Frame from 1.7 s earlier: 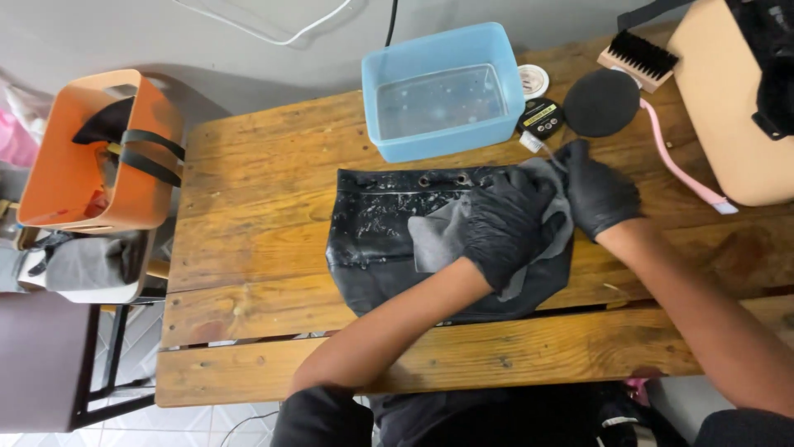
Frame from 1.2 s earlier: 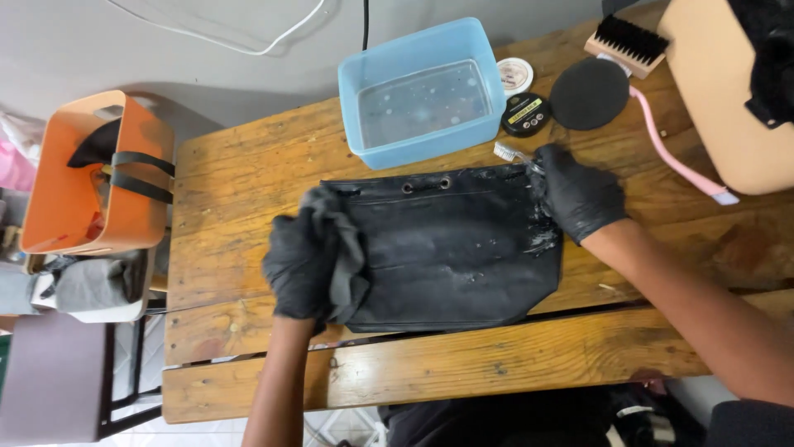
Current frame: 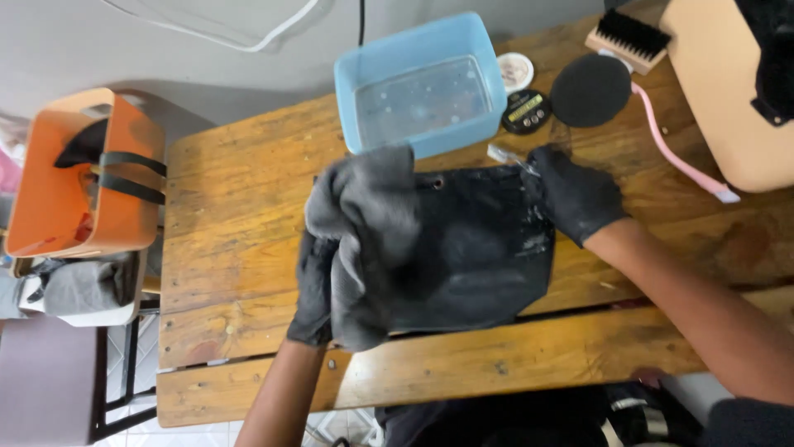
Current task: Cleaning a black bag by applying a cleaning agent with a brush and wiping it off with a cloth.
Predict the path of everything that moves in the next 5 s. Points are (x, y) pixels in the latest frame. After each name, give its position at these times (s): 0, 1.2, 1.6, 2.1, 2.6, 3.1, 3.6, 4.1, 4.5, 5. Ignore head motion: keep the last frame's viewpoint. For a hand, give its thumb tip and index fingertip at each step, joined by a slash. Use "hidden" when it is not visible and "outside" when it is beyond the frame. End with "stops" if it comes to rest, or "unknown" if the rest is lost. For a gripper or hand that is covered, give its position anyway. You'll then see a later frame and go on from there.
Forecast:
black leather bag: (453, 251) (402, 251) (393, 244) (396, 241) (447, 295) (528, 290) (507, 307) (509, 299) (520, 292) (530, 305)
grey microfiber cloth: (366, 236) (504, 254) (499, 217) (499, 219) (530, 226) (465, 262) (481, 214) (455, 245) (408, 295) (401, 284)
clear toothbrush: (510, 158) (524, 142) (538, 136) (527, 151) (542, 167) (571, 160) (551, 169) (537, 158) (540, 154) (526, 156)
left hand: (331, 225)/(335, 200) (546, 283)/(559, 222) (542, 210)/(525, 150) (510, 194)/(502, 138) (523, 197)/(508, 165) (464, 242)/(471, 201) (508, 190)/(508, 134) (476, 224)/(477, 187) (444, 304)/(443, 249) (430, 323)/(441, 276)
right hand: (525, 182)/(545, 165) (536, 162)/(540, 163) (549, 163)/(553, 165) (523, 184)/(526, 188) (554, 203)/(538, 203) (586, 182)/(581, 193) (558, 191)/(560, 193) (545, 168)/(568, 183) (553, 163)/(569, 185) (521, 167)/(565, 181)

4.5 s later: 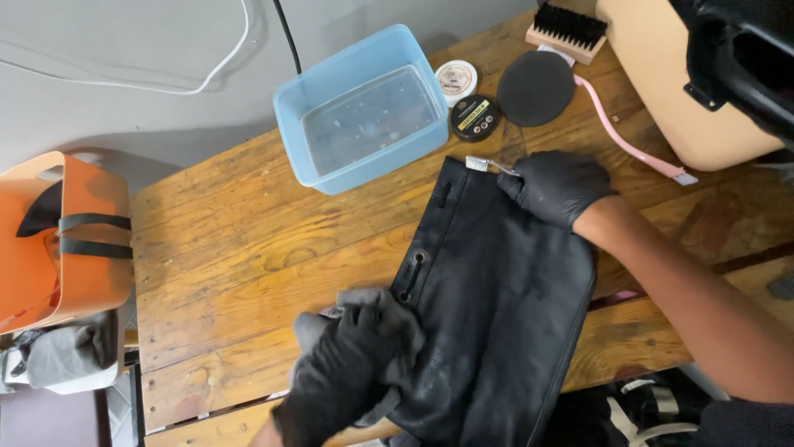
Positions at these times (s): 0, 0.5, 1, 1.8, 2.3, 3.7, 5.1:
black leather bag: (490, 310) (500, 325) (500, 305) (489, 279) (430, 288) (428, 324) (439, 328)
grey microfiber cloth: (366, 341) (367, 321) (305, 363) (331, 312) (236, 343) (208, 320) (208, 320)
clear toothbrush: (491, 166) (476, 173) (486, 159) (499, 145) (496, 185) (459, 199) (453, 169)
left hand: (411, 338)/(406, 279) (405, 354)/(409, 305) (332, 405)/(349, 354) (373, 313)/(356, 310) (251, 253)/(232, 267) (343, 331)/(352, 330) (435, 245)/(410, 205)
right hand: (504, 175)/(526, 193) (471, 186)/(519, 192) (501, 174)/(535, 148) (511, 160)/(532, 139) (512, 195)/(540, 194) (475, 242)/(455, 235) (464, 207)/(473, 213)

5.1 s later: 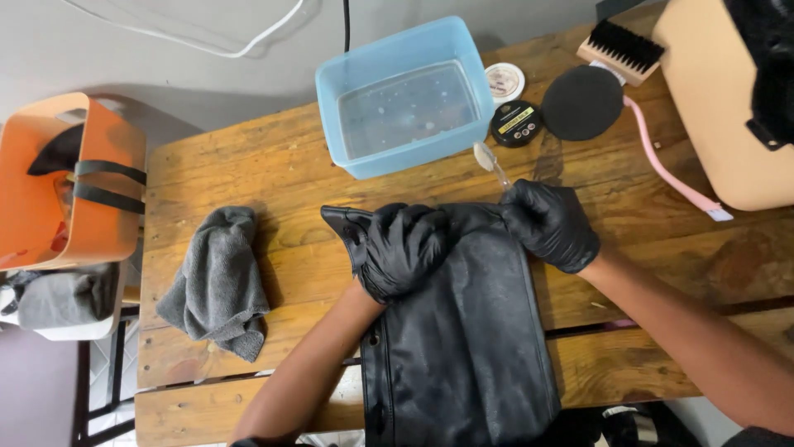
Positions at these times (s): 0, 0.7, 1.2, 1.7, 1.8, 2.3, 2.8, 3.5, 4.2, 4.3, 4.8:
black leather bag: (457, 323) (454, 320) (458, 322) (455, 329) (460, 328) (459, 331) (463, 339) (450, 322) (439, 318) (440, 318) (445, 317)
clear toothbrush: (494, 166) (469, 184) (485, 164) (468, 176) (471, 174) (462, 178) (457, 188) (456, 147) (416, 98) (436, 124) (486, 222)
left hand: (463, 240)/(445, 196) (475, 221)/(458, 192) (443, 216)/(421, 193) (434, 234)/(398, 212) (434, 235)/(398, 210) (465, 227)/(447, 195) (498, 332)/(488, 240) (451, 256)/(411, 186) (449, 258)/(387, 185) (450, 261)/(385, 185) (434, 258)/(388, 181)
right hand: (499, 206)/(506, 214) (480, 211)/(483, 210) (488, 200)/(492, 203) (488, 210)/(502, 210) (485, 210)/(505, 212) (479, 211)/(498, 199) (474, 214)/(495, 199) (497, 176)/(491, 161) (433, 104)/(428, 94) (468, 128)/(459, 112) (518, 216)/(495, 207)

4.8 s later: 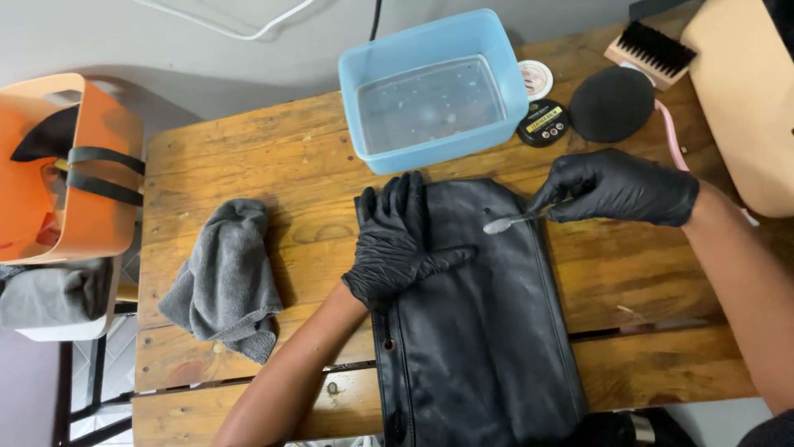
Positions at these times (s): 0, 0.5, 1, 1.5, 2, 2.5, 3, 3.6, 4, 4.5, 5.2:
clear toothbrush: (516, 220) (514, 222) (505, 205) (497, 209) (484, 211) (472, 209) (483, 242) (482, 216) (495, 225) (507, 231) (523, 223)
left hand: (462, 255)/(415, 175) (429, 210)/(414, 182) (429, 211)/(414, 182) (429, 212)/(414, 183) (429, 212)/(414, 184) (433, 219)/(412, 185) (430, 217)/(413, 184) (431, 219)/(412, 184) (429, 211)/(415, 183) stops
right hand: (551, 214)/(526, 204) (552, 220)/(528, 208) (543, 206)/(524, 196) (531, 213)/(513, 201) (517, 215)/(499, 201) (500, 216)/(498, 203) (508, 243)/(499, 226) (513, 235)/(504, 214) (529, 230)/(516, 218) (539, 232)/(536, 231) (555, 230)/(555, 228)

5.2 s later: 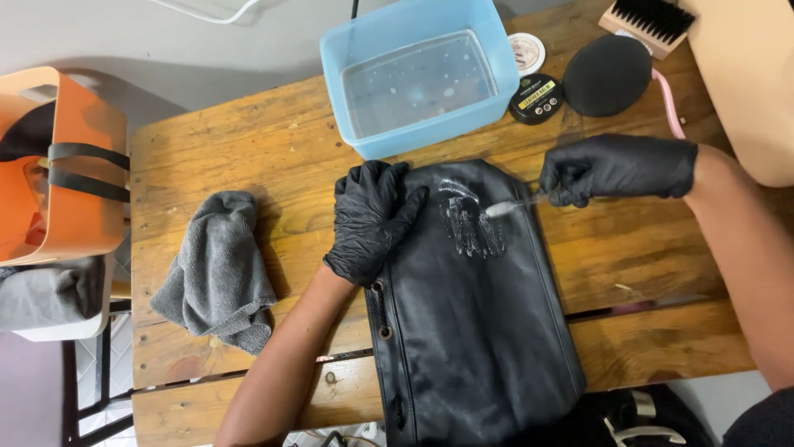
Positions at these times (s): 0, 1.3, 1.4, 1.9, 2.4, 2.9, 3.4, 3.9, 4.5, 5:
clear toothbrush: (517, 204) (502, 186) (489, 125) (447, 63) (500, 169) (522, 177) (508, 182) (480, 160) (446, 172) (453, 182)
left hand: (422, 196)/(407, 169) (420, 192)/(405, 168) (421, 193)/(405, 169) (404, 183)/(403, 171) (404, 184)/(401, 167) (407, 183)/(404, 167) (410, 184)/(402, 172) (411, 188)/(401, 173) (400, 191)/(404, 169) (399, 195)/(404, 168)
right hand: (551, 208)/(550, 207) (547, 183)/(545, 180) (517, 125)/(529, 121) (469, 61)/(481, 59) (534, 163)/(518, 161) (551, 164)/(536, 166) (538, 185)/(519, 167) (506, 163)/(495, 138) (473, 177)/(470, 165) (472, 186)/(476, 169)

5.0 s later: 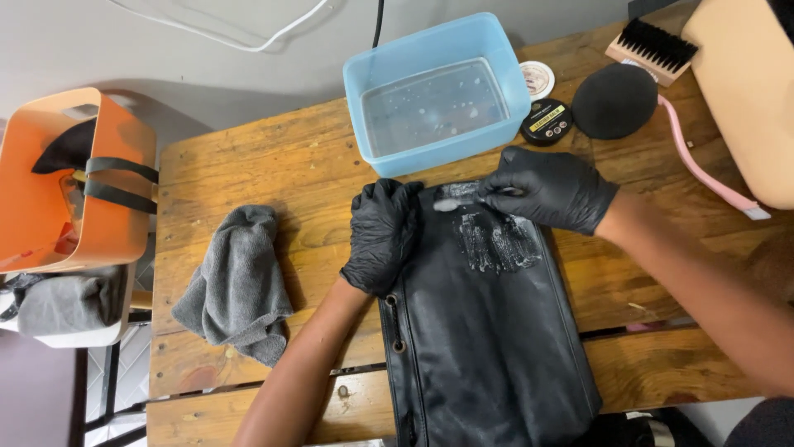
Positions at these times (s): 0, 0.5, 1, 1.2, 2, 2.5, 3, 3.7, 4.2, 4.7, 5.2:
clear toothbrush: (465, 200) (460, 190) (473, 225) (476, 218) (511, 207) (469, 208) (455, 235) (464, 255) (495, 269) (488, 228) (453, 194)
left hand: (412, 211)/(417, 186) (411, 217)/(419, 183) (413, 215)/(417, 181) (411, 216)/(418, 183) (411, 205)/(418, 181) (407, 198)/(415, 182) (409, 190)/(411, 179) (406, 189)/(412, 182) (406, 185)/(410, 186) (411, 194)/(414, 189) (416, 193)/(414, 187)
right hand: (484, 203)/(488, 187) (482, 193)/(481, 185) (497, 221)/(493, 208) (498, 219)/(496, 202) (530, 198)/(534, 208) (499, 211)/(495, 196) (489, 229)/(475, 212) (492, 253)/(488, 259) (519, 250)/(507, 255) (514, 221)/(509, 228) (483, 205)/(476, 196)

